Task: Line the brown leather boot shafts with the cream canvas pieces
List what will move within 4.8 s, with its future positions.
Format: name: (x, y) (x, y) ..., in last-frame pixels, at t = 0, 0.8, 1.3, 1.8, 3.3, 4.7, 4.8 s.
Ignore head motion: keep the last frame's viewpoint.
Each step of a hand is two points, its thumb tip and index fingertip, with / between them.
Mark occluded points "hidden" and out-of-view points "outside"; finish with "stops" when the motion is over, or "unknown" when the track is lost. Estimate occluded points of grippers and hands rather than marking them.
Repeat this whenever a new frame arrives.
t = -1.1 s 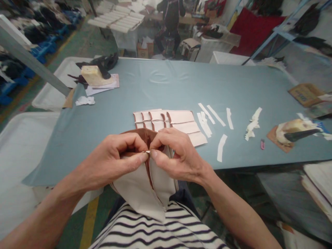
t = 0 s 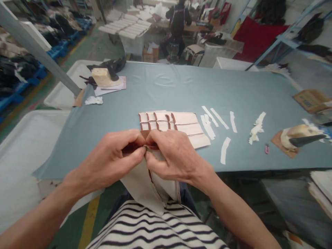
cream canvas and brown leather boot shaft: (150, 180) (155, 169) (160, 163) (158, 159) (162, 151) (158, 138) (157, 137)
left hand: (143, 148)/(143, 155) (146, 151)/(152, 157) (149, 152)/(161, 153) (154, 149)/(146, 159) (139, 128)/(131, 148) (154, 121)/(149, 132) (154, 121)/(148, 132)
right hand: (152, 152)/(148, 150) (162, 157)/(165, 157) (165, 153)/(167, 153) (166, 148)/(165, 154) (175, 124)/(175, 134) (152, 128)/(163, 126) (152, 127)/(163, 127)

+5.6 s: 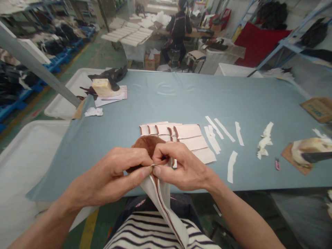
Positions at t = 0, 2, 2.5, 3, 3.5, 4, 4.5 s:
cream canvas and brown leather boot shaft: (157, 185) hidden hidden (191, 158) (154, 169) (140, 170) (154, 171)
wide white tape strip: (231, 167) (231, 167) (229, 163) (212, 152) (161, 164) (156, 165) (158, 166)
right hand: (154, 171)/(163, 169) (234, 153)/(236, 154) (233, 149)/(235, 150) (220, 145)/(216, 148) (162, 160)/(170, 167) (152, 160)/(160, 168) (159, 160)/(162, 162)

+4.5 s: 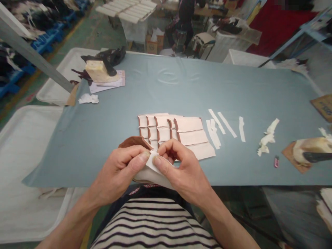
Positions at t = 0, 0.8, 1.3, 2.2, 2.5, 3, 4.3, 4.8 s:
cream canvas and brown leather boot shaft: (148, 172) (158, 173) (155, 172) (158, 170) (155, 169) (153, 172) (152, 189) (155, 184)
wide white tape strip: (154, 163) (159, 165) (157, 166) (161, 168) (160, 168) (164, 170) (157, 187) (155, 190)
left hand: (147, 154)/(143, 173) (153, 151)/(138, 169) (152, 151)/(137, 167) (152, 160)/(154, 170) (150, 160)/(152, 169) (149, 160)/(152, 170) (145, 169)/(159, 167) (149, 168)/(140, 179)
right hand: (154, 159)/(158, 160) (153, 158)/(163, 160) (150, 159)/(161, 158) (147, 158)/(162, 159) (144, 161)/(160, 159) (152, 160)/(159, 159) (153, 172)/(157, 169) (157, 171)/(155, 175)

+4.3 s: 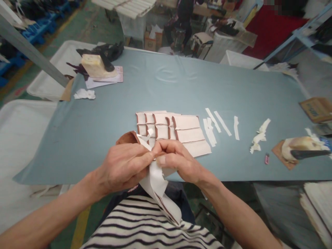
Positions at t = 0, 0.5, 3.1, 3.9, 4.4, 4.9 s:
cream canvas and brown leather boot shaft: (142, 124) (142, 124) (140, 132) (131, 137) (119, 144) (146, 164)
left hand: (146, 161)/(160, 159) (150, 160)/(141, 170) (134, 133)/(132, 131) unknown
right hand: (154, 164)/(158, 162) (157, 163)/(156, 167) (148, 151)/(149, 151) (142, 152)/(145, 138) (136, 144)/(133, 145) (155, 168)/(157, 169)

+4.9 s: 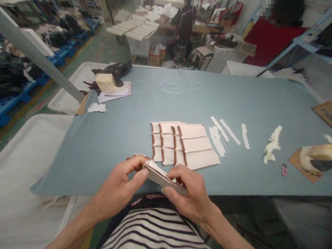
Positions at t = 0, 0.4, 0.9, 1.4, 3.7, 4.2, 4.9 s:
cream canvas and brown leather boot shaft: (158, 176) (158, 173) (158, 171) (157, 178) hidden hidden (185, 163)
wide white tape strip: (217, 142) (217, 142) (217, 142) (217, 142) (214, 141) (224, 134) (240, 142)
short white tape scrap: (216, 132) (216, 132) (216, 132) (216, 132) hidden hidden (222, 137)
left hand: (149, 168)/(153, 177) (160, 178)/(164, 184) (164, 168)/(162, 179) (155, 162)/(150, 176) unknown
right hand: (166, 180)/(168, 182) (160, 179)/(169, 178) (161, 168)/(167, 174) (153, 171)/(157, 161) (215, 127)/(218, 127) (230, 127)/(230, 127) (251, 128)/(250, 134)

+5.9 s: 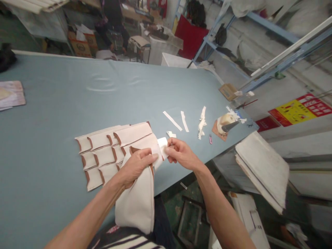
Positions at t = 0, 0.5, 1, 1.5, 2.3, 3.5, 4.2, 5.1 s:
cream canvas and brown leather boot shaft: (136, 194) (126, 177) (119, 191) outside outside outside outside outside
wide white tape strip: (162, 147) (200, 168) (149, 160) (57, 226) outside outside outside outside
left hand: (161, 155)/(160, 160) (141, 140)/(139, 141) (123, 165)/(119, 174) (41, 232)/(51, 241) outside outside outside outside
right hand: (163, 149)/(168, 150) (208, 145)/(210, 153) (147, 160)/(153, 162) (53, 237)/(69, 228) outside outside outside (64, 239)/(79, 241)

